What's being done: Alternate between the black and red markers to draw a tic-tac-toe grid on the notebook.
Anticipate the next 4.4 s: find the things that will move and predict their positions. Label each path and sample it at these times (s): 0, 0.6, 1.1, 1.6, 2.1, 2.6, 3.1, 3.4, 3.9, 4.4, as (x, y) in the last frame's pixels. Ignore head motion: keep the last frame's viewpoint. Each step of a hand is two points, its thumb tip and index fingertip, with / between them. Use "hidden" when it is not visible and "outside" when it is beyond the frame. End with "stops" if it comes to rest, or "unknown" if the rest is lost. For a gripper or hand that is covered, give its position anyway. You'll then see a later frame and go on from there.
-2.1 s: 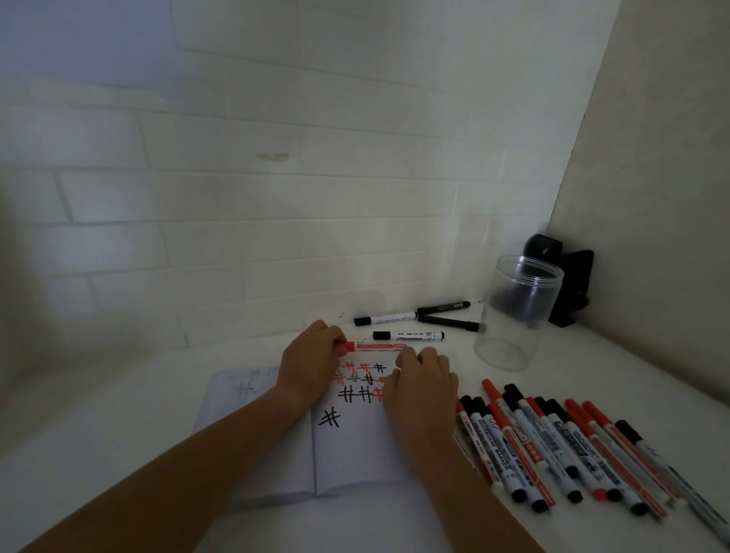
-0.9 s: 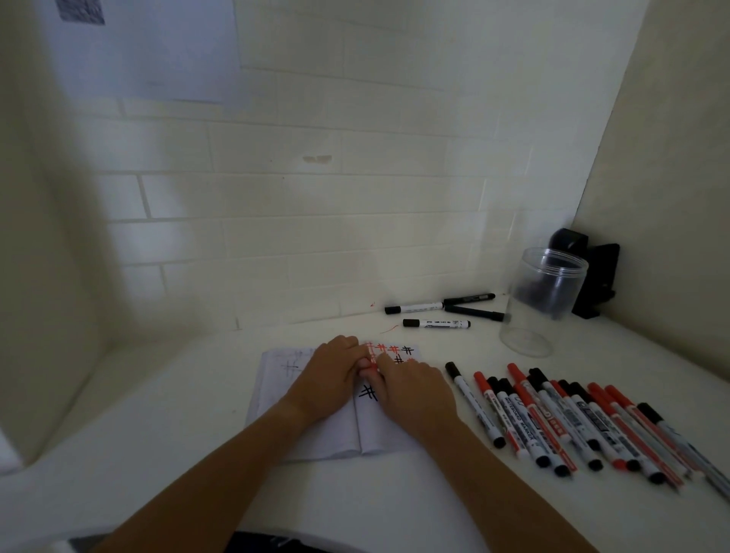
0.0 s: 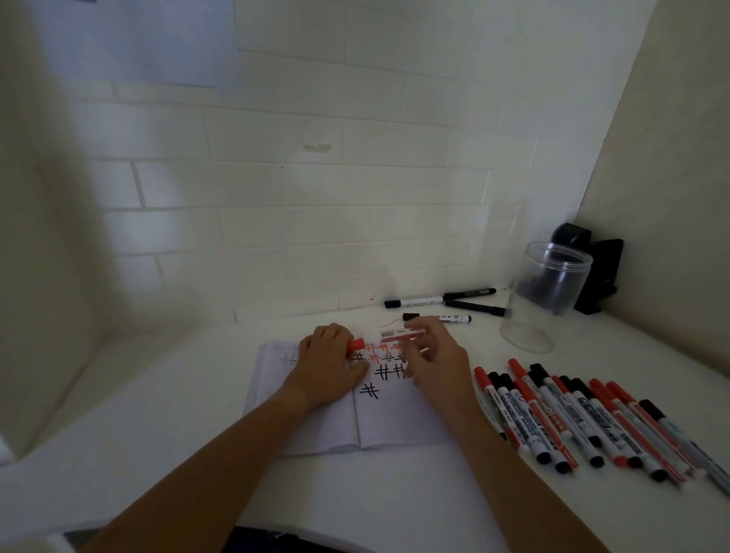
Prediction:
red-capped marker: (399, 336) (423, 353) (427, 350) (427, 351) (424, 355) (429, 350) (401, 352) (391, 351) (393, 355) (440, 384)
left hand: (365, 361)/(351, 351) (366, 361)/(350, 351) (366, 359)/(351, 350) (366, 359)/(350, 350) (365, 359)/(354, 355) (373, 355)/(369, 348) (371, 355)/(374, 343) (361, 349)/(373, 335) (348, 360)/(380, 322) (353, 361)/(374, 360)
right hand: (405, 339)/(405, 330) (396, 348)/(406, 362) (402, 352)/(419, 366) (400, 353)/(416, 366) (401, 354)/(412, 366) (393, 337)/(411, 350) (404, 326)/(382, 344) (398, 351)/(394, 345) (392, 355)/(391, 346) (391, 355)/(409, 379)

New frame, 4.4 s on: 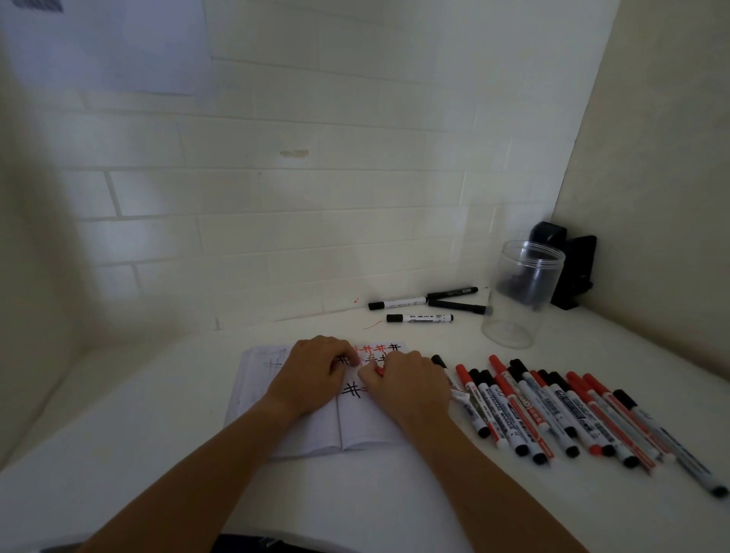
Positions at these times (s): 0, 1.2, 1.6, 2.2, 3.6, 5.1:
red-capped marker: (420, 382) hidden hidden (441, 374) stops
white marker with black cap: (420, 318) (425, 316) (392, 318) (359, 365) (415, 348) (418, 344)
left hand: (336, 364)/(357, 361) (402, 313)/(400, 314) (364, 312)/(366, 314) (353, 352)/(346, 369) (342, 351)/(340, 358) (343, 358)/(351, 344)
right hand: (373, 356)/(392, 379) (417, 350)/(417, 341) (411, 351)/(425, 320) (351, 366)/(360, 365) (385, 339)/(390, 351) (396, 357)/(410, 369)

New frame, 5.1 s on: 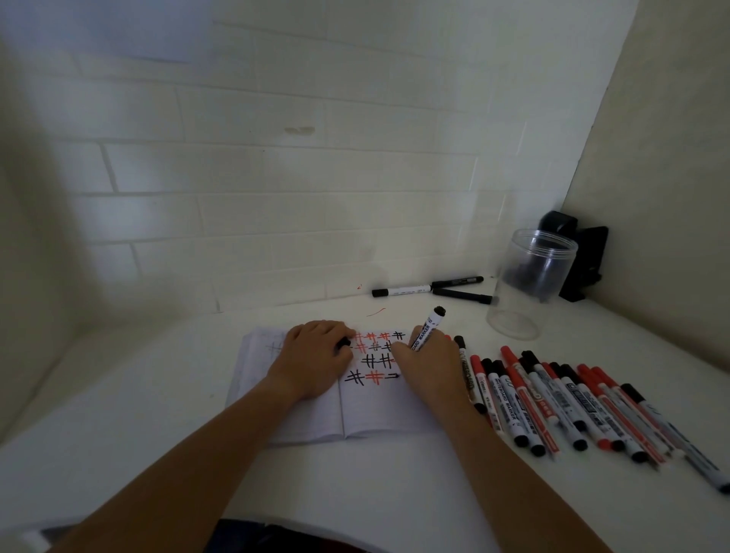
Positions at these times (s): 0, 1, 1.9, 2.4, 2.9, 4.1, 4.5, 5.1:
white marker with black cap: (424, 333) (431, 330) (386, 344) (379, 357) (388, 351) (457, 372) stops
white marker with black cap: (401, 290) (401, 290) (401, 290) (401, 290) (401, 290) (401, 290) (405, 290) (389, 299)
left hand: (346, 345)/(353, 331) (343, 341)/(355, 333) (349, 347)/(365, 325) (334, 342)/(360, 321) (341, 346)/(353, 339) (363, 316)/(366, 302) (382, 291)/(383, 278) (353, 297)/(359, 297)
right hand: (400, 346)/(414, 358) (398, 337)/(413, 352) (368, 338)/(373, 340) (377, 341)/(367, 346) (371, 346)/(369, 339) (384, 342)/(378, 335) (387, 341)/(384, 337) (416, 340)/(419, 335)

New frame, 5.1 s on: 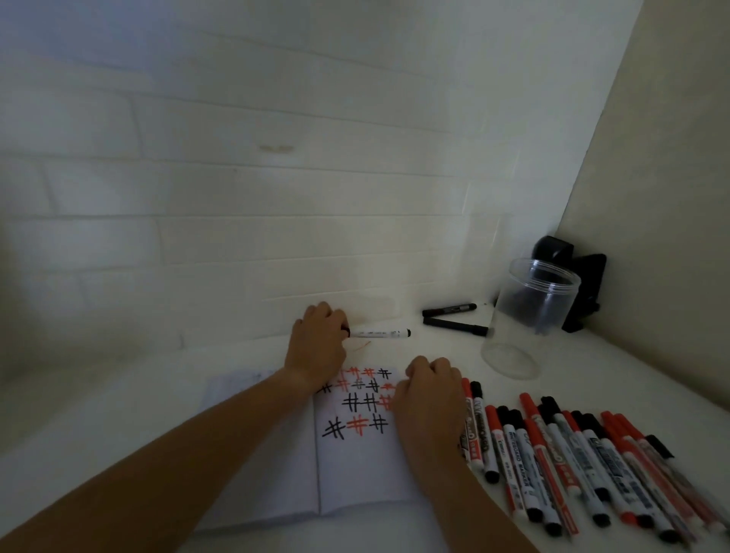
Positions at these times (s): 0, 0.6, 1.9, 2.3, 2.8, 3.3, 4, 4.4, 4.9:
white marker with black cap: (375, 333) (334, 405) (403, 364) (426, 380) (427, 377) (429, 374) (421, 371) (385, 393) (368, 390)
left hand: (336, 330)/(342, 331) (329, 389)/(324, 408) (313, 369)/(312, 378) (323, 382)/(313, 376) (320, 381)/(320, 375) (322, 380)/(321, 374) (321, 379)/(323, 377) (317, 376)/(330, 371) (317, 378)/(328, 373)
right hand: (405, 382)/(409, 376) (337, 404)/(341, 391) (383, 366)/(385, 382) (391, 377)/(401, 394) (398, 392)/(407, 406) (400, 388)/(409, 406) (391, 389)/(408, 403) (364, 383)/(364, 364) (375, 391)/(364, 387)

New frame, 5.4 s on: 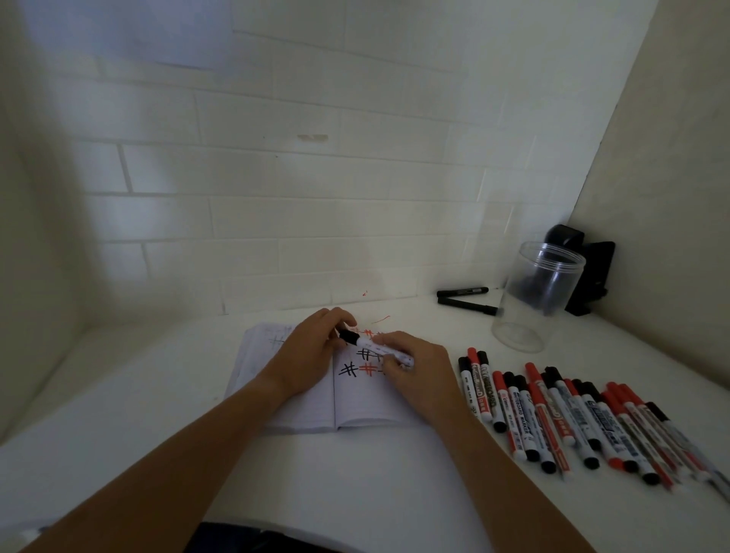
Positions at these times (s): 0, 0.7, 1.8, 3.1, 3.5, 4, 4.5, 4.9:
white marker with black cap: (379, 349) (382, 344) hidden (453, 377) stops
all-black marker: (468, 306) (468, 306) (468, 306) (370, 307) (402, 323) (374, 343) (365, 347) (381, 345)
all-black marker with white label: (462, 292) (462, 292) (462, 292) (393, 306) (396, 318) stops
left hand: (334, 339)/(353, 327) (342, 347)/(349, 348) (401, 326)/(407, 316) (353, 308)/(352, 305) (383, 325)/(396, 315) (343, 335)/(349, 333) (347, 348)/(363, 341) (344, 338)/(351, 339)
right hand: (386, 352)/(374, 340) (381, 348)/(376, 331) (404, 347)/(403, 344) (406, 355)/(404, 336) (387, 333)/(389, 331) (380, 339)/(382, 342) (356, 348)/(362, 339) (375, 340)/(380, 335)

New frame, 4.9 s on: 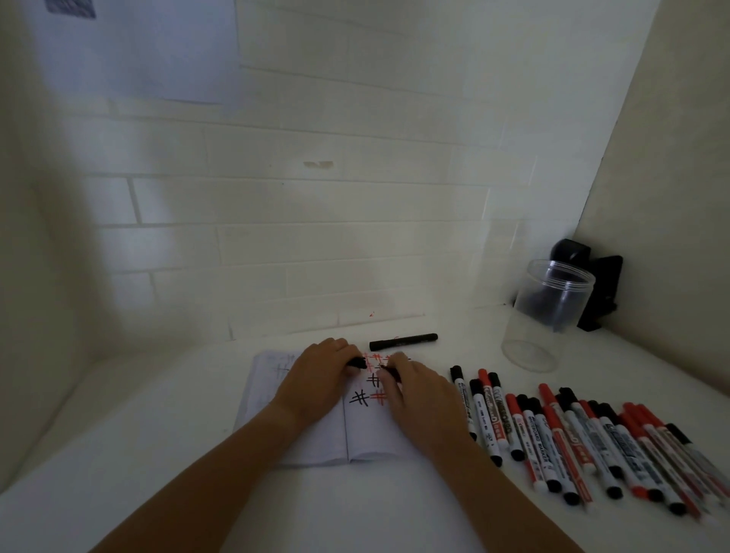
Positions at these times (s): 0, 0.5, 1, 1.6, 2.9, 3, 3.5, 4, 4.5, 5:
all-black marker: (392, 372) (382, 356) (405, 379) (406, 381) (399, 371) (396, 368) (379, 374) (387, 376) (392, 370) (390, 359)
left hand: (353, 363)/(360, 364) (362, 370)/(361, 365) (362, 368)/(363, 362) (363, 368)/(368, 362) (366, 365)/(377, 354) (363, 360)/(374, 350) (351, 360)/(370, 323) (349, 370)/(364, 370) stops
right hand: (385, 366)/(390, 360) (392, 369)/(386, 351) (366, 380)/(378, 390) (369, 381)/(384, 397) (384, 365)/(388, 363) (385, 359)/(382, 357) (391, 383)/(371, 346) (383, 375)/(377, 351) (392, 369)/(389, 345) (392, 364)/(400, 362)

